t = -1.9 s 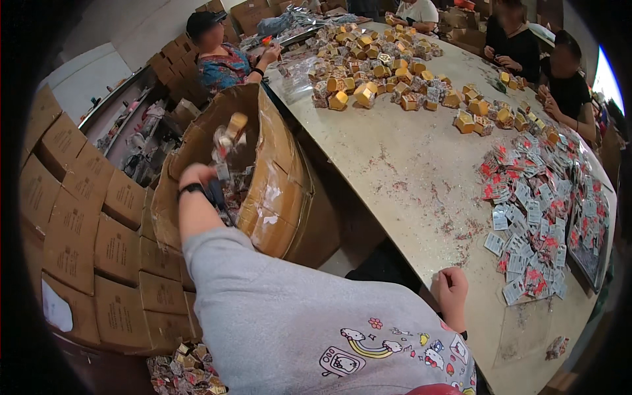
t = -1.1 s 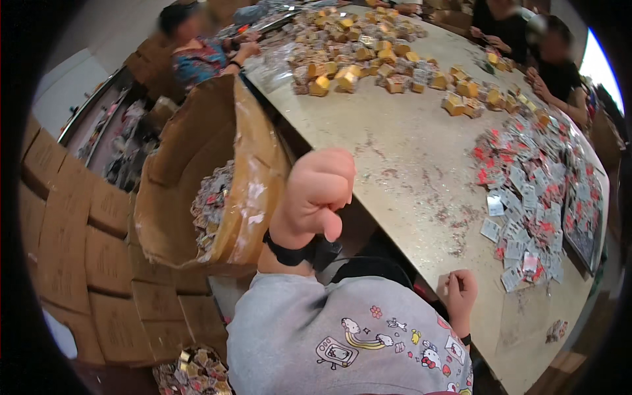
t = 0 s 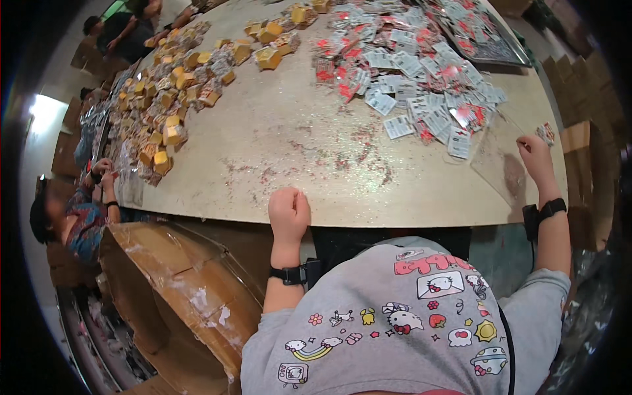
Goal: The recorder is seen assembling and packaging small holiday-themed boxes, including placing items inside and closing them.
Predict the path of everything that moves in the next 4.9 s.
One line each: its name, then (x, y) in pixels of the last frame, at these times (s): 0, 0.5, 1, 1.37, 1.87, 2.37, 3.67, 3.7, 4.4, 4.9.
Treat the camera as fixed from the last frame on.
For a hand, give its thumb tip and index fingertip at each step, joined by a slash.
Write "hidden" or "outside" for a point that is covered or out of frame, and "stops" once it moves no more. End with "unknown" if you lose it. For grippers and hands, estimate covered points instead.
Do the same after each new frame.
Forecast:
red striped hang tag: hidden hidden (305, 71) (326, 97) (350, 130) (371, 160) (383, 169) (387, 170) (379, 161) (385, 167)
bunch of hang tags: (398, 126) (398, 126) (345, 115) (345, 143) (346, 174) stops
left hand: (301, 195)/(299, 198) (375, 145)/(375, 140) (277, 47)/(279, 46) (261, 104)/(262, 93) (357, 153)/(363, 135) (364, 165)/(364, 155) (388, 186)/(385, 184) (387, 186)/(384, 185) (377, 182)/(374, 172) (386, 183)/(380, 178)
right hand: (522, 145)/(521, 142) (523, 176)/(524, 173) (517, 173)/(518, 171) (513, 173)/(514, 172) (522, 165)/(521, 164) (525, 161)/(521, 152) (393, 170)/(390, 168) (392, 171)/(389, 169) (380, 180)/(373, 165) (392, 169)/(385, 161)

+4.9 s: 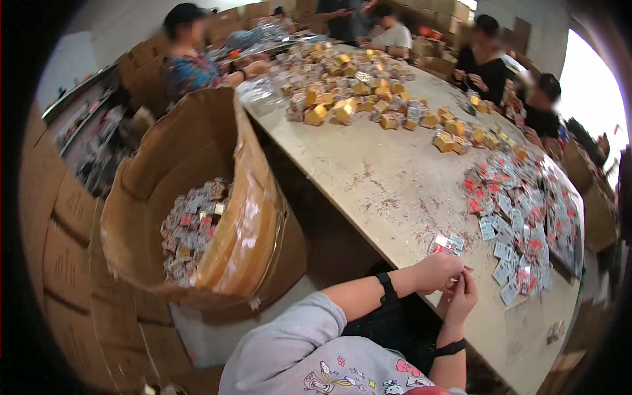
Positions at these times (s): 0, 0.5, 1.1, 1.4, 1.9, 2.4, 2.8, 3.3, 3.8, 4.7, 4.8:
gingerbread house ornament: (443, 142) (443, 142) (443, 142) (443, 142) (443, 142) (443, 142) (443, 142) (443, 142) (443, 142) (441, 146) (439, 155)
red striped hang tag: (460, 271) (454, 270) (491, 217) (507, 219) (507, 224) (508, 227) (509, 229) (511, 231) (507, 235) (498, 231) (499, 230)
left hand: (455, 280)/(454, 273) (451, 265)/(455, 260) (483, 220)/(487, 213) (503, 211)/(511, 207) (511, 212)/(517, 207) (516, 212)/(527, 205) (518, 228)/(529, 221) (526, 224)/(534, 208) (516, 232)/(517, 224) (438, 149)/(435, 141) (434, 161)/(430, 150)
right hand: (461, 277)/(461, 269) (455, 276)/(453, 275) (498, 226)/(500, 227) (508, 220)/(512, 210) (511, 224)/(514, 214) (519, 222)/(522, 215) (530, 219)/(528, 215) (525, 224)/(526, 216) (513, 229)/(512, 224) (506, 226)/(504, 223) (505, 225)/(504, 223)

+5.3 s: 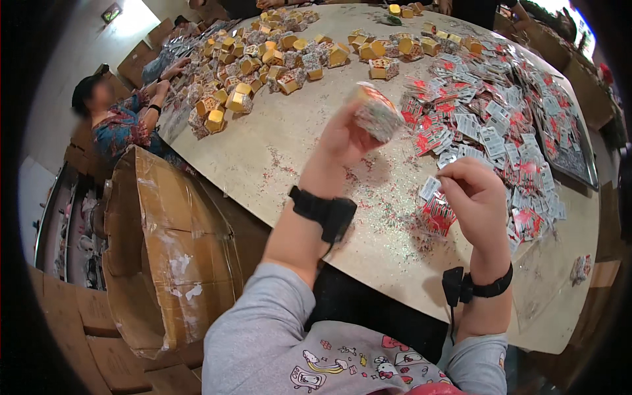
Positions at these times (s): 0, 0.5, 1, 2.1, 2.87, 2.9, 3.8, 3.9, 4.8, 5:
gingerbread house ornament: (376, 113) (412, 155) (414, 152) (405, 149) (409, 150) (408, 151) (408, 154) (407, 154) (397, 150) (398, 150)
left hand: (351, 95)/(379, 97) (383, 138)/(414, 136) (378, 137)/(412, 134) (370, 134)/(404, 130) (372, 135)/(408, 133) (373, 136)/(409, 133) (374, 141)/(410, 138) (374, 140)/(410, 137) (359, 141)/(392, 129) (361, 141)/(399, 133)
right hand: (445, 182)/(442, 176) (440, 180)/(438, 172) (441, 177)/(441, 170) (441, 174)/(438, 167) (439, 176)/(437, 168) (439, 176)/(437, 168) (439, 177)/(435, 171) (439, 176)/(436, 169) (436, 178)/(434, 168) (430, 180)/(428, 168)

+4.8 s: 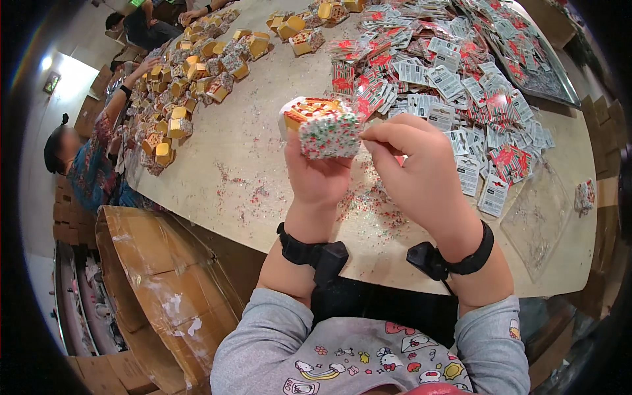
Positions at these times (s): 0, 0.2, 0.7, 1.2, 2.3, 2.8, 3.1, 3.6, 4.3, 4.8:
gingerbread house ornament: (323, 128) (327, 127) (327, 124) (385, 75) (447, 72) (415, 79) (395, 81) hidden hidden hidden
red striped hang tag: hidden (373, 176) (388, 155) (405, 140) (450, 96) (420, 101) (416, 103) (439, 88) (441, 93) (465, 84)
bunch of hang tags: (387, 190) (387, 190) (387, 190) (400, 199) (404, 164) (422, 145) (402, 152) (399, 155) (413, 169) (416, 153)
left hand: (280, 133)/(317, 104) (286, 130)/(327, 106) (276, 129)/(318, 103) (404, 222)/(421, 173) (384, 167)/(396, 151) (396, 166)/(393, 138) (416, 183)/(400, 127) (403, 174)/(399, 147) (408, 190)/(422, 153) (397, 174)/(403, 156)
right hand: (375, 146)/(369, 136) (368, 152)/(361, 138) (367, 155)/(371, 141) (430, 95)/(413, 96) (483, 77)/(469, 68) (449, 85)/(435, 80) (482, 100)/(453, 87) (499, 89)/(475, 73) (515, 99)/(482, 79) (535, 95)/(506, 70)

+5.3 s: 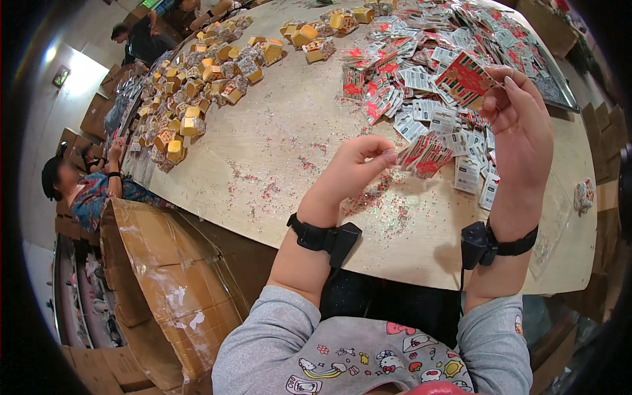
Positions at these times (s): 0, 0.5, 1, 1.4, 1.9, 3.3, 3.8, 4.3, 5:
red striped hang tag: (465, 80) (407, 133) (403, 127) hidden hidden hidden hidden hidden hidden
bunch of hang tags: (427, 156) (371, 182) stops
left hand: (394, 161)/(394, 156) (342, 127)/(350, 139) (372, 132)/(381, 125) (393, 131)/(401, 126) (386, 122)/(392, 117) (353, 130)/(366, 115) (365, 137)/(362, 130) (364, 147)/(360, 142) (355, 143)/(352, 133)
right hand: (514, 81)/(495, 66) (452, 97)/(446, 96) (502, 214)/(497, 194) (533, 215)/(538, 199) (538, 204)/(538, 201) (378, 135)/(380, 130) (373, 137)/(375, 133) (367, 131)/(366, 130) (359, 137)/(352, 138)

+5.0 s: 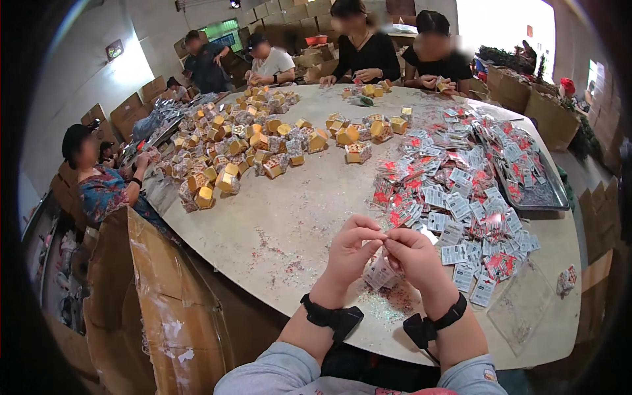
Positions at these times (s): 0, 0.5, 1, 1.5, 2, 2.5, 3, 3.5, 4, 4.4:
gingerbread house ornament: (357, 152) (357, 152) (357, 152) (357, 152) (357, 152) (357, 152) (359, 191) (364, 228) (377, 225) (376, 228)
red striped hang tag: (394, 257) (392, 257) (386, 261) (379, 266) (386, 260) (401, 257) (402, 259) (404, 260) (405, 262) (397, 270)
left hand: (382, 244)/(382, 237) (386, 253)/(384, 250) (382, 244)/(381, 231) (372, 244)/(370, 246) (380, 237)/(378, 237) (360, 171)/(358, 154) (360, 186)/(353, 171) (368, 238)/(365, 213) (379, 240)/(364, 214) (379, 244)/(363, 219)
right hand: (386, 241)/(380, 240) (393, 230)/(385, 233) (385, 244)/(377, 245) (378, 250)/(369, 246) (385, 239)/(378, 238) (399, 234)/(397, 232) (384, 245)/(381, 240) (398, 243)/(395, 239) (415, 238)/(411, 233) (402, 242)/(399, 235)

